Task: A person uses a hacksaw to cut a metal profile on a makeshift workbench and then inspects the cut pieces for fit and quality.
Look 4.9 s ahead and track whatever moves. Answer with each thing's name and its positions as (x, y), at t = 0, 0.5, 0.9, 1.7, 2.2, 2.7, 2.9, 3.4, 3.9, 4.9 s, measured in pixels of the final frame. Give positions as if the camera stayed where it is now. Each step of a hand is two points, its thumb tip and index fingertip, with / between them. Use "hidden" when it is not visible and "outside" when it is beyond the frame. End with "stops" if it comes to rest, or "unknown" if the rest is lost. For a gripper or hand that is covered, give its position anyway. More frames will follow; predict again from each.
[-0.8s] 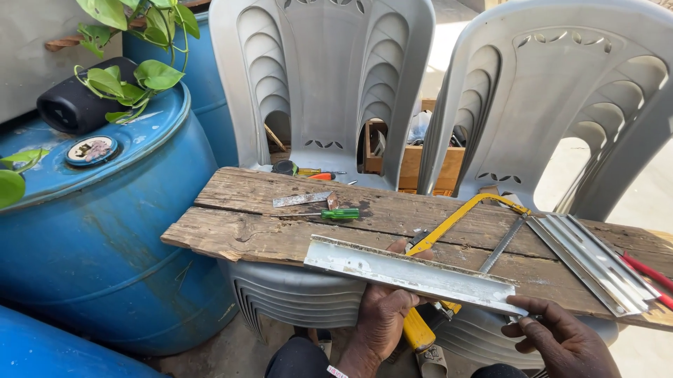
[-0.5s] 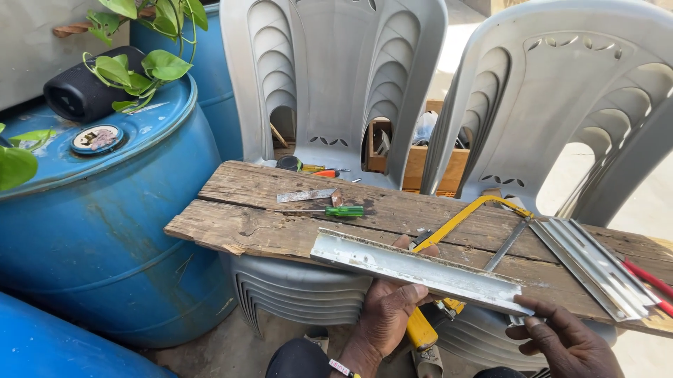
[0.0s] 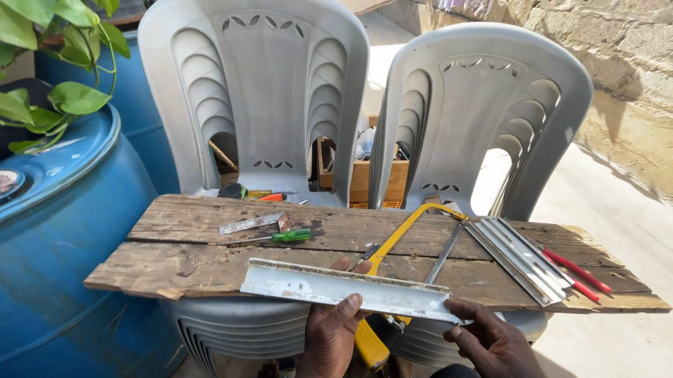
white aluminium channel profile: (349, 291) (351, 289) (350, 285) (351, 286) (350, 284) (355, 280) (362, 282) (351, 266) (362, 279) (380, 284)
left hand: (355, 293)/(349, 257) (356, 294)/(347, 257) (354, 293)/(349, 257) (355, 294)/(350, 258) (356, 293)/(352, 257) (366, 290)/(358, 255) (369, 288)/(351, 250) (338, 270)/(337, 274) (336, 273)/(330, 268) (346, 273)/(337, 289)
right hand: (455, 328)/(447, 302) (456, 329)/(445, 310) (454, 330)/(444, 310) (449, 332)/(441, 313) (447, 333)/(439, 315) (451, 329)/(446, 313) (457, 321)/(453, 309) (459, 319)/(458, 296) (449, 328)/(444, 314) (442, 333)/(437, 315)

